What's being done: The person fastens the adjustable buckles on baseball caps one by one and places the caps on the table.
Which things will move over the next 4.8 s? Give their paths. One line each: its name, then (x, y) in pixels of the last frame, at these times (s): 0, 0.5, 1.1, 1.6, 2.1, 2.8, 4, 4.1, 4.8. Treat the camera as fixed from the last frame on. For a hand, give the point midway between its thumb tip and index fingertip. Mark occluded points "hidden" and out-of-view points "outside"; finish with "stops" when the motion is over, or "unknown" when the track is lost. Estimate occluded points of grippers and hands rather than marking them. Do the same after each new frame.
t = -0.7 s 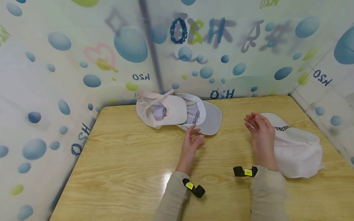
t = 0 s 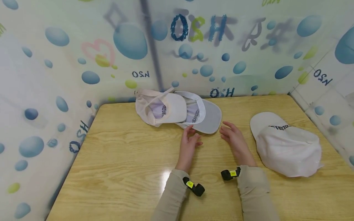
white COLORADO baseball cap: (199, 114) (199, 114) (204, 114) (204, 111) (203, 107) (207, 104) (215, 110) (215, 110) (207, 112)
pale pink baseball cap: (160, 108) (160, 108) (160, 108) (160, 108) (168, 110) (167, 110) (160, 110) (160, 110) (157, 112)
left hand: (192, 130) (194, 130) (197, 132) (191, 129) (182, 127) (174, 124) (165, 122) (167, 121) (197, 131)
right hand: (221, 124) (219, 125) (215, 128) (214, 125) (214, 120) (221, 117) (236, 113) (235, 113) (219, 118)

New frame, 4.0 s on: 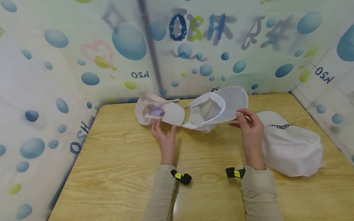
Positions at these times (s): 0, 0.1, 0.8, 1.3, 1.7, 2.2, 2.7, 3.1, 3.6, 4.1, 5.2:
white COLORADO baseball cap: (214, 110) (214, 110) (206, 112) (204, 118) (201, 121) (201, 117) (200, 122) (202, 126) (203, 126) (205, 128) (206, 130)
left hand: (164, 122) (166, 122) (196, 131) (191, 128) (186, 126) (179, 125) (175, 120) (176, 119) (175, 119) (178, 119) (181, 123)
right hand: (235, 112) (234, 112) (218, 118) (225, 111) (226, 115) (224, 116) (222, 120) (222, 120) (224, 120) stops

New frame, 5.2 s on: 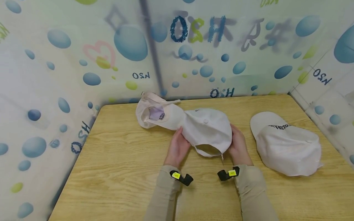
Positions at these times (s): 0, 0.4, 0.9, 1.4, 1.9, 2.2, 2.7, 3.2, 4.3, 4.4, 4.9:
white COLORADO baseball cap: (207, 130) (205, 128) (203, 129) (203, 124) (205, 121) (204, 120) (201, 120) (200, 118) (199, 116) stops
left hand: (181, 123) (180, 123) (178, 124) (179, 127) (208, 151) (208, 160) (207, 159) (201, 150) (200, 140) stops
right hand: (224, 122) (222, 121) (215, 134) (218, 131) (225, 127) (224, 127) (221, 126) (215, 124) (208, 128) stops

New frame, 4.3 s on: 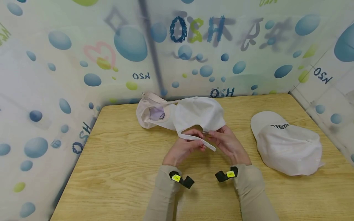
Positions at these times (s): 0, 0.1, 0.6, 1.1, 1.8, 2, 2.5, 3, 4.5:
left hand: (200, 140) (199, 140) (199, 139) (199, 139) (200, 138) (199, 138) (198, 138) (199, 140) (187, 127)

